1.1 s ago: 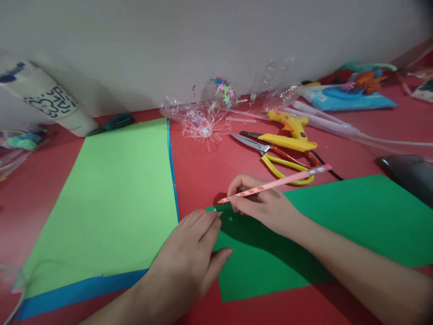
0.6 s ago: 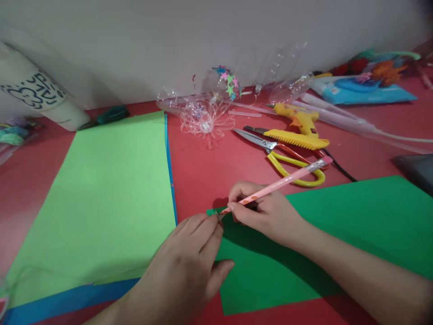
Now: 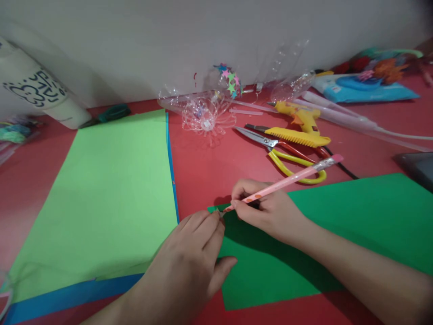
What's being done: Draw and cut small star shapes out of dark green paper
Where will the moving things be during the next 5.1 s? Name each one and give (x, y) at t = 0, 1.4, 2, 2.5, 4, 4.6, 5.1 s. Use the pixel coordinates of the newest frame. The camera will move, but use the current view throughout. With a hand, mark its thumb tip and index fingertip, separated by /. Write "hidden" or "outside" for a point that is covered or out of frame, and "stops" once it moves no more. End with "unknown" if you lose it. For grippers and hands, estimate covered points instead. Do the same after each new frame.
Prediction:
pink pencil with eraser: (280, 185) (305, 205) (305, 210) (310, 211) (305, 207) stops
right hand: (234, 203)/(241, 210) (245, 210)/(244, 215) (240, 215)/(239, 224) stops

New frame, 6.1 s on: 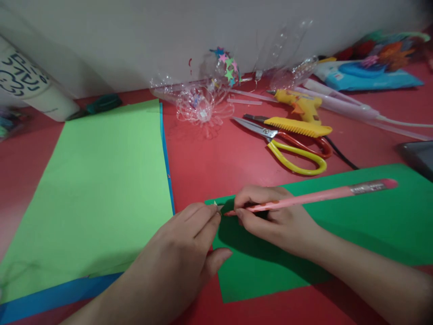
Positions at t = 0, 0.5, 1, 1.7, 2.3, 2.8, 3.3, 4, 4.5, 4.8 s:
pink pencil with eraser: (308, 199) (307, 199) (313, 206) (312, 200) (311, 197) (311, 205) (313, 204) (311, 226) (315, 215) (316, 219)
left hand: (225, 249)/(227, 217) (224, 251)/(226, 218) (195, 225)/(221, 215) (201, 228)/(230, 218) (203, 231)/(229, 222) (198, 225)/(227, 217) (204, 226)/(228, 222) (193, 224)/(228, 218) (191, 228)/(224, 217) (190, 229)/(224, 218)
right hand: (241, 210)/(242, 222) (239, 210)/(243, 222) (239, 212)/(237, 220) (235, 203)/(234, 207) (237, 201)/(235, 207) (238, 213)/(236, 222) (240, 210)/(238, 219) (229, 206)/(221, 211) (233, 214)/(232, 220) (233, 214)/(231, 223)

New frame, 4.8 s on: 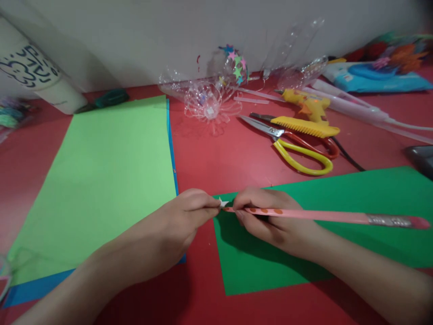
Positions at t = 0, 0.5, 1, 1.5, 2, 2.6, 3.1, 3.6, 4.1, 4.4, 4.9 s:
pink pencil with eraser: (323, 216) (330, 213) (327, 203) (325, 204) (320, 186) (302, 236) (288, 207) (265, 172) (289, 199) (280, 196) (256, 160)
left hand: (194, 223)/(229, 213) (193, 223)/(229, 213) (196, 222)/(231, 212) (194, 223)/(231, 213) (198, 222)/(233, 213) (208, 230)/(229, 216) (226, 236)/(229, 212) (248, 241)/(234, 211) (249, 244)/(230, 214) (251, 242)/(234, 213) (256, 252)/(230, 215)
right hand: (239, 210)/(236, 218) (244, 210)/(243, 220) (246, 208)/(247, 217) (245, 209)/(246, 219) (247, 199)/(250, 207) (235, 205)/(223, 208) (232, 198)/(223, 203) (226, 190)/(222, 191) (227, 187)/(219, 193) (228, 189)/(221, 195) (224, 191)/(220, 195)

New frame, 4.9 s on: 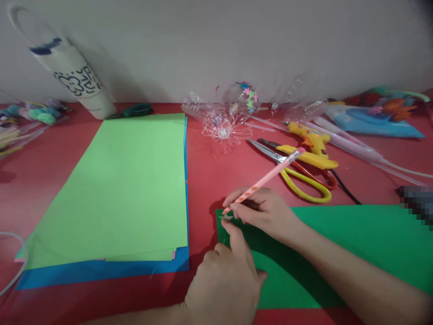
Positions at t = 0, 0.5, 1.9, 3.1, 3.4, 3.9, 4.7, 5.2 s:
right hand: (232, 205)/(228, 209) (233, 205)/(233, 212) (237, 199)/(236, 205) (232, 208)/(229, 215) (232, 208)/(231, 215) (234, 207)/(234, 213) (231, 207)/(229, 214) (230, 209)/(227, 216)

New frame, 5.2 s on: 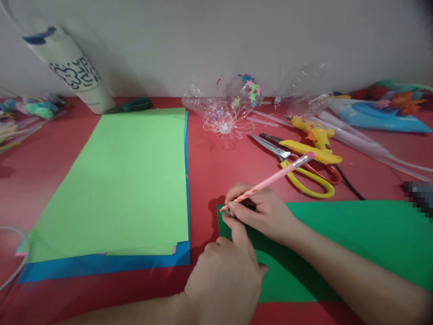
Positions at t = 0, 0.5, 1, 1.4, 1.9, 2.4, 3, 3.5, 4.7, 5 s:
pink pencil with eraser: (268, 182) (268, 183) (267, 181) (302, 193) (283, 237) (280, 239) (303, 242) (301, 224) (305, 252) (308, 252)
left hand: (257, 262)/(233, 225) (257, 265)/(235, 225) (256, 264)/(233, 229) (257, 262)/(236, 226) (246, 259)/(238, 222) (224, 204)/(227, 208) (226, 209)/(227, 204) stops
right hand: (232, 204)/(229, 211) (233, 205)/(230, 212) (233, 205)/(231, 213) (239, 191)/(229, 197) (241, 211)/(234, 215) (241, 212)/(233, 214) (247, 206)/(233, 206) (235, 214)/(233, 220) (238, 221)/(238, 232) (239, 222)/(238, 231)

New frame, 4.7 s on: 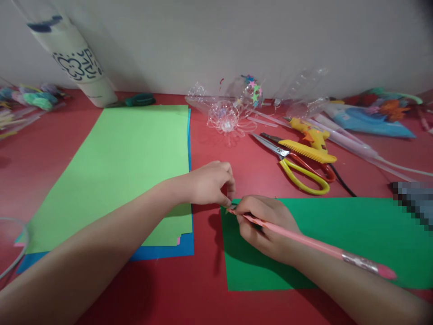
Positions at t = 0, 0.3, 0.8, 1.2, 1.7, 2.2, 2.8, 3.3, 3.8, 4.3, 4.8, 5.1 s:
pink pencil with eraser: (306, 240) (308, 240) (311, 234) (309, 234) (309, 232) (310, 236) (309, 237) (273, 247) (263, 244) (298, 257) (293, 255) (286, 262)
right hand: (242, 213)/(241, 223) (242, 214)/(242, 223) (241, 212)/(241, 219) (242, 213)/(241, 222) (241, 212)/(241, 221) (240, 215)/(240, 225) (240, 217)/(239, 227) (249, 210)/(237, 214) (246, 212)/(241, 222) (251, 206)/(237, 208) (248, 207)/(237, 211) (249, 216)/(240, 223)

